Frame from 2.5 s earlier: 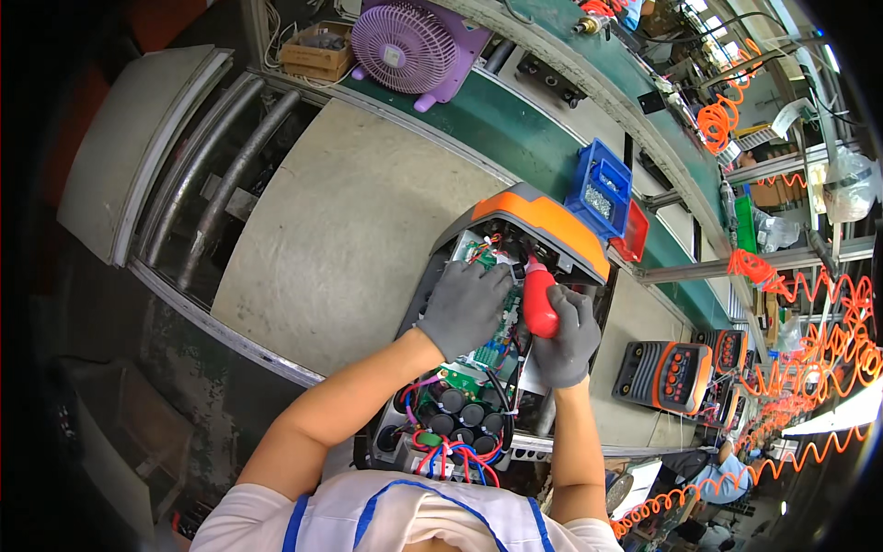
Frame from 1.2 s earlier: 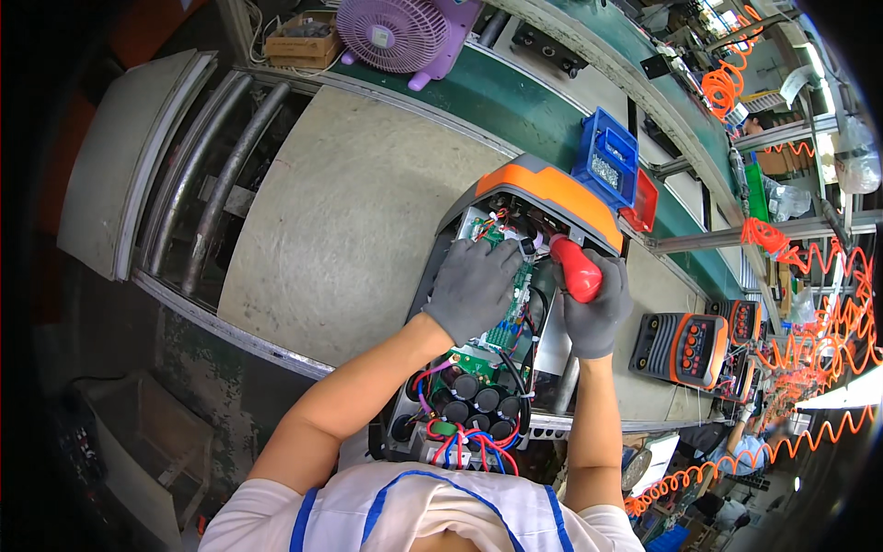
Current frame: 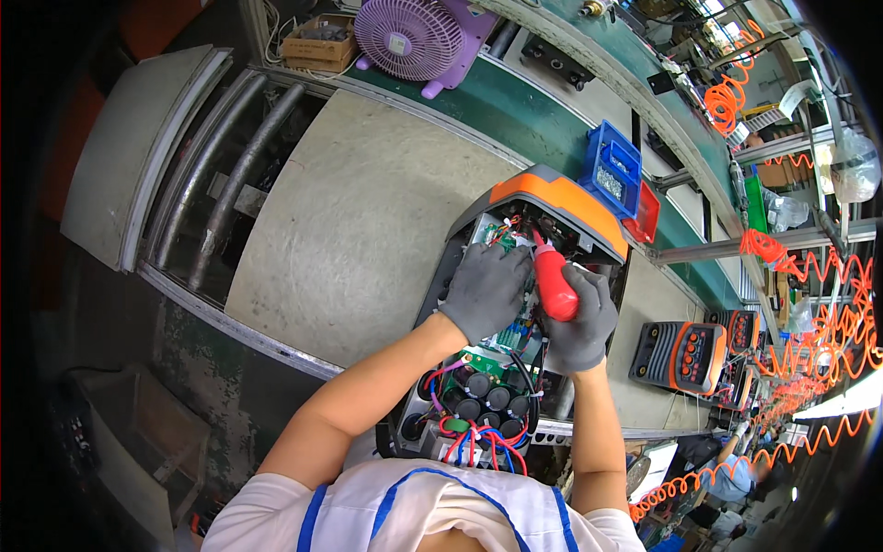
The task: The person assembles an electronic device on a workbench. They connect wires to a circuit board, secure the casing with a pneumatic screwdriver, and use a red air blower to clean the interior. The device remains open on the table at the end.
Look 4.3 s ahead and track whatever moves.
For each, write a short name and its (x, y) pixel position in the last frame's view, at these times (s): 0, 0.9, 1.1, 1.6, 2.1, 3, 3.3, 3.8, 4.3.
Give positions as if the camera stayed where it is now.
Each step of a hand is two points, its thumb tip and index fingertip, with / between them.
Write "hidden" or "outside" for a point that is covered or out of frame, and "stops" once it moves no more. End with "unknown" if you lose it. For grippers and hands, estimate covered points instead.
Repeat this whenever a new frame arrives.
red squeeze bottle with nozzle: (555, 283) (552, 264) (545, 260) (541, 258) (611, 314) (613, 355) (595, 354) (602, 313) (616, 313)
left hand: (519, 288)/(527, 266) (511, 274)/(516, 241) (512, 272)/(516, 238) (512, 272)/(516, 237) (509, 230)/(501, 224) (601, 212)/(592, 187) (578, 180)/(562, 163) (592, 185)/(573, 170) (592, 190)/(574, 172)
right hand: (550, 296)/(569, 272) (543, 273)/(567, 247) (540, 271)/(556, 244) (539, 274)/(551, 242) (597, 324)/(633, 312) (631, 366)/(616, 352) (605, 359)/(594, 349) (604, 315)/(601, 306) (616, 314)/(619, 305)

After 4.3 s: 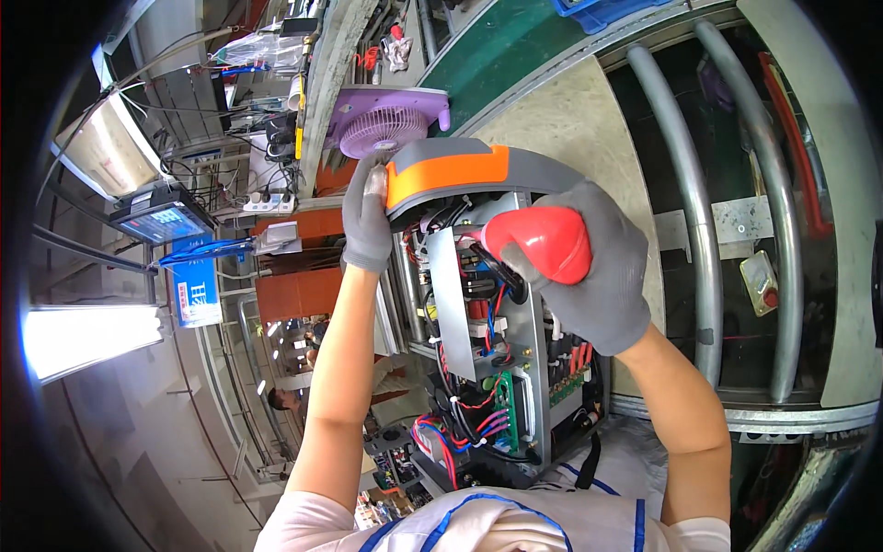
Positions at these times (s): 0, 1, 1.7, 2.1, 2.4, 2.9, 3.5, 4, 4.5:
red squeeze bottle with nozzle: (538, 241) (577, 210) (585, 397) (569, 388) (580, 388) (589, 361) (588, 352) (588, 362) (593, 359)
right hand: (510, 254)/(546, 217) (583, 202)/(583, 196) (563, 417)/(603, 372) (549, 402)/(582, 365) (559, 401)/(596, 367) (587, 374)/(604, 348) (574, 364)/(601, 333) (572, 373)/(603, 344) (582, 371)/(610, 343)

